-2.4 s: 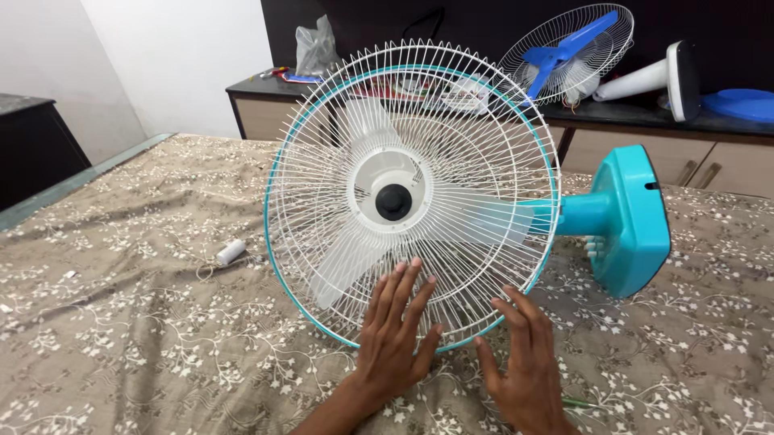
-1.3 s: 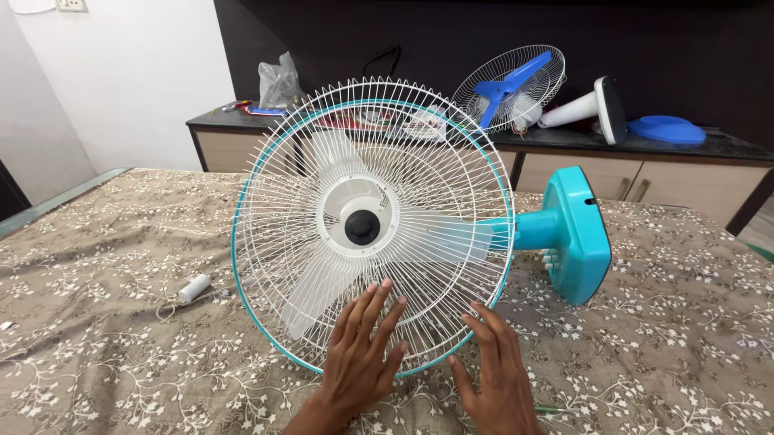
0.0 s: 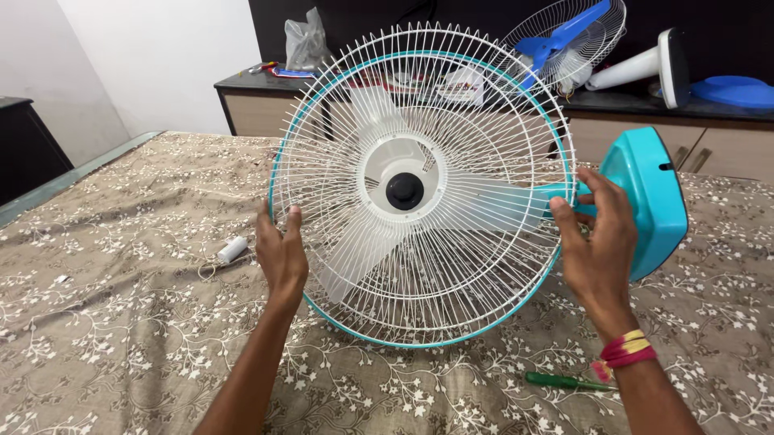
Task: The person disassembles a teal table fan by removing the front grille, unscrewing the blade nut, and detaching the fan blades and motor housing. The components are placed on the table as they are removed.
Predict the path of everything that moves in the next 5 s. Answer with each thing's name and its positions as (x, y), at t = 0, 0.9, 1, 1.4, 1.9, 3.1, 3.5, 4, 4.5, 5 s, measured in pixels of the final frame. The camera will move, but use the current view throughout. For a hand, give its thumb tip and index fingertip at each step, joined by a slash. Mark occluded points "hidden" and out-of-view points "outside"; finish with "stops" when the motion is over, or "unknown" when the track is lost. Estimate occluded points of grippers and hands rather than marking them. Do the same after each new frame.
green screwdriver: (566, 382) (566, 382) (566, 382) (566, 382) (566, 382) (567, 351) (704, 227) (696, 211) (607, 125) (607, 123)
left hand: (293, 209)/(261, 202) (298, 207)/(263, 195) (299, 209)/(267, 198) (302, 206)/(266, 198) (300, 209)/(263, 199) (375, 214)/(322, 166) (507, 345)/(529, 280) (505, 344)/(522, 280) (505, 353)/(520, 284) (503, 353)/(521, 286)
right hand: (551, 198)/(578, 169) (547, 203)/(580, 168) (549, 199)/(578, 165) (545, 204)/(580, 171) (541, 209)/(569, 183) (585, 363)/(568, 353) (696, 217)/(732, 193) (674, 209)/(692, 212) (603, 109)/(601, 89) (604, 110)/(596, 86)

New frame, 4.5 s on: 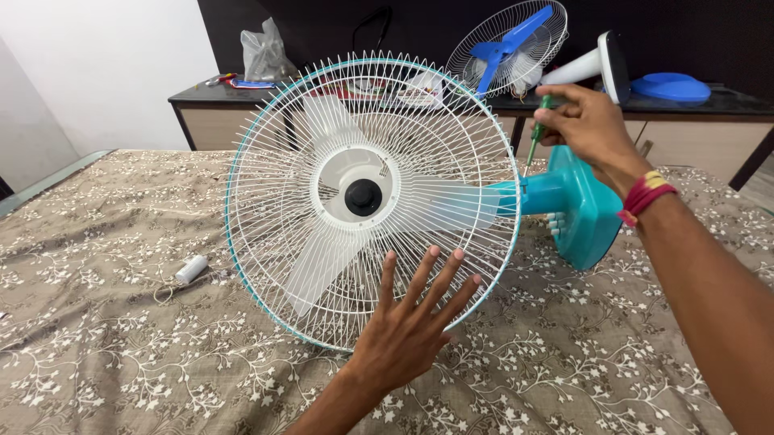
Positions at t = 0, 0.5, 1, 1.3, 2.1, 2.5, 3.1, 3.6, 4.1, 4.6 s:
green screwdriver: (538, 128) (539, 126) (525, 130) (519, 133) (519, 132) (518, 128) (525, 128) (528, 127) (526, 127) hidden
right hand: (540, 113)/(537, 95) (541, 114)/(534, 93) (517, 127)/(518, 91) (515, 124)/(516, 101) (511, 128)/(516, 99) (513, 121)/(515, 92) (519, 119)/(515, 97) (520, 117)/(518, 99) (521, 122)/(516, 96) (545, 89)/(534, 93)

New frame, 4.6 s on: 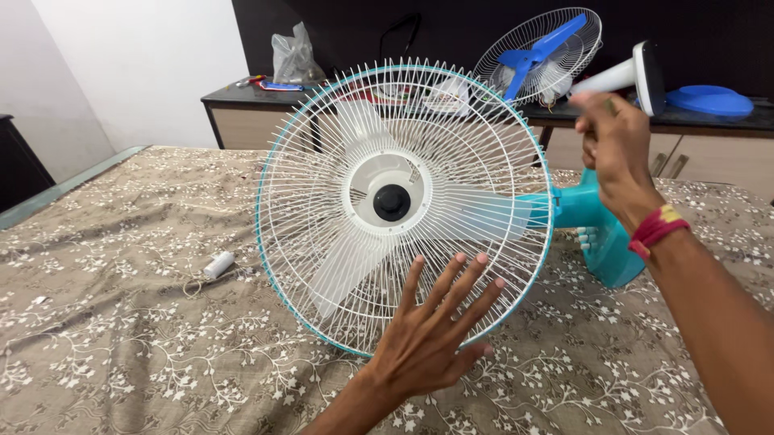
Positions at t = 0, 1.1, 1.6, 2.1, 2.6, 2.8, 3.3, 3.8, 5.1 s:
white wire front grille: (387, 192) (388, 191) (385, 193) (386, 195) (385, 196) (384, 195) (369, 189) (339, 177) outside
green screwdriver: hidden (559, 149) (558, 148) (559, 146) (559, 162) (535, 174) (546, 136) (543, 129) (179, 289)
left hand: (494, 349)/(498, 282) (276, 205)/(257, 218) (289, 200)/(267, 207) (304, 213)/(276, 198) (297, 206)/(264, 180) (293, 203)/(264, 181) (272, 198)/(248, 178) (236, 184)/(205, 165) outside
right hand: (582, 99)/(568, 103) (522, 147)/(527, 139) (517, 150)/(527, 145) (537, 167)/(531, 149) (523, 188)/(521, 153) (501, 184)/(521, 151) (488, 166)/(527, 120) (471, 146)/(508, 102) (122, 323)/(154, 278)

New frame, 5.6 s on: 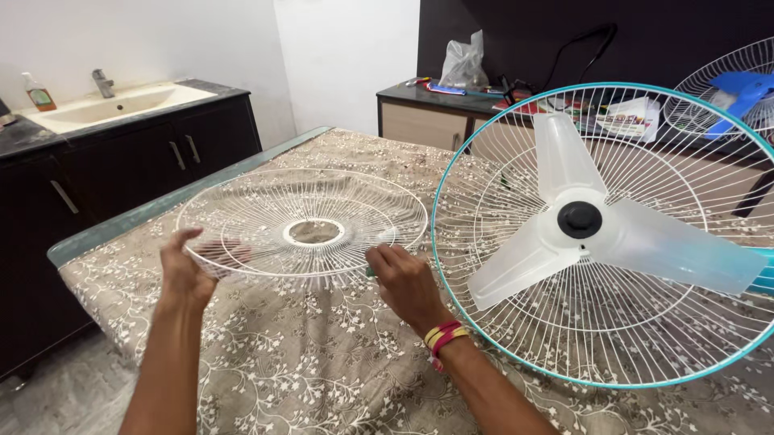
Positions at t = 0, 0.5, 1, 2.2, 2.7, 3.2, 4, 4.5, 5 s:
white wire front grille: (313, 232) (286, 225) (295, 222) stops
green screwdriver: (370, 271) (388, 285) (390, 300) (657, 376) outside outside (746, 301) (627, 423) outside
white cylindrical capacitor: (386, 234) (386, 234) (386, 234) (606, 352) outside outside outside outside outside
left hand: (195, 226)/(215, 233) (211, 264)/(211, 272) (291, 233)/(276, 218) (590, 274)/(595, 269) (647, 395)/(650, 389) (565, 315)/(566, 310) (535, 279)/(509, 226) (591, 287)/(531, 216) (597, 285)/(550, 218)
right hand: (382, 264)/(375, 257) (407, 289)/(392, 266) (402, 301)/(397, 284) (653, 342)/(585, 346) outside outside (680, 285)/(704, 304) (602, 419)/(608, 412) (588, 298)/(598, 285)

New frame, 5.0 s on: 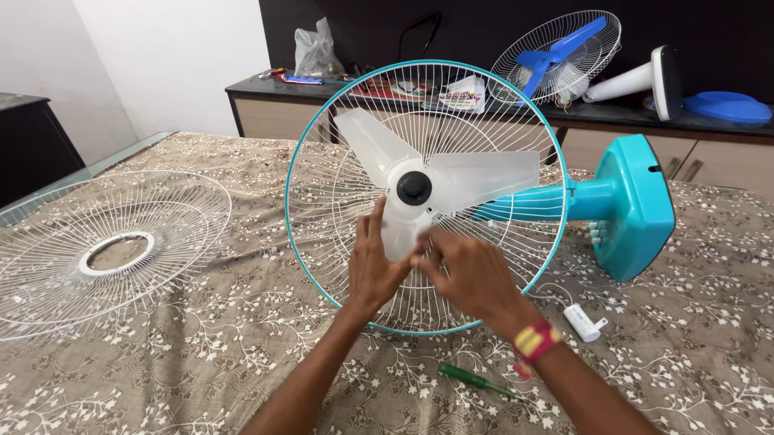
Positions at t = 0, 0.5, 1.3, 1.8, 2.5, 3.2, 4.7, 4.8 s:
left hand: (426, 245)/(379, 194) (439, 257)/(379, 215) (390, 221)/(380, 167) (383, 229)/(380, 178) (359, 221)/(378, 183) (357, 222)/(366, 178) (373, 252)/(357, 203) (374, 252)/(357, 206)
right hand: (414, 261)/(422, 247) (383, 197)/(410, 171) (397, 190)/(410, 185) (394, 197)/(414, 189) (394, 198)/(418, 188) (391, 200)/(414, 187) (395, 184)/(427, 173) (395, 183)/(425, 176)

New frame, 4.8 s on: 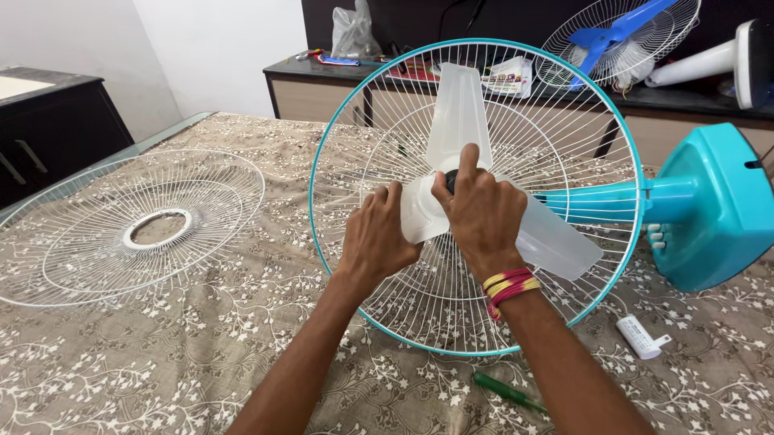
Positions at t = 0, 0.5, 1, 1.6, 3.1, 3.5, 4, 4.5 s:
translucent three-blade fan propeller: (451, 186) (445, 191) (440, 193) (436, 186) (465, 204) (465, 204) (465, 204) (468, 210)
black blade nut: (453, 181) (448, 188) (449, 189) hidden (455, 189) (475, 210) (470, 207) (469, 210)
left hand: (410, 246)/(395, 196) (396, 244)/(396, 203) (387, 238)/(395, 187) (446, 267)/(407, 230) (340, 194)/(315, 186) (321, 179)/(316, 215) (459, 238)/(437, 177) (468, 246)/(445, 183)
right hand: (437, 174)/(470, 168) (437, 182)/(457, 176) (434, 189)/(476, 179) (452, 178)/(472, 191) (439, 196)/(466, 177) (457, 221)/(483, 195) (468, 228)/(471, 190) (461, 237)/(472, 193)

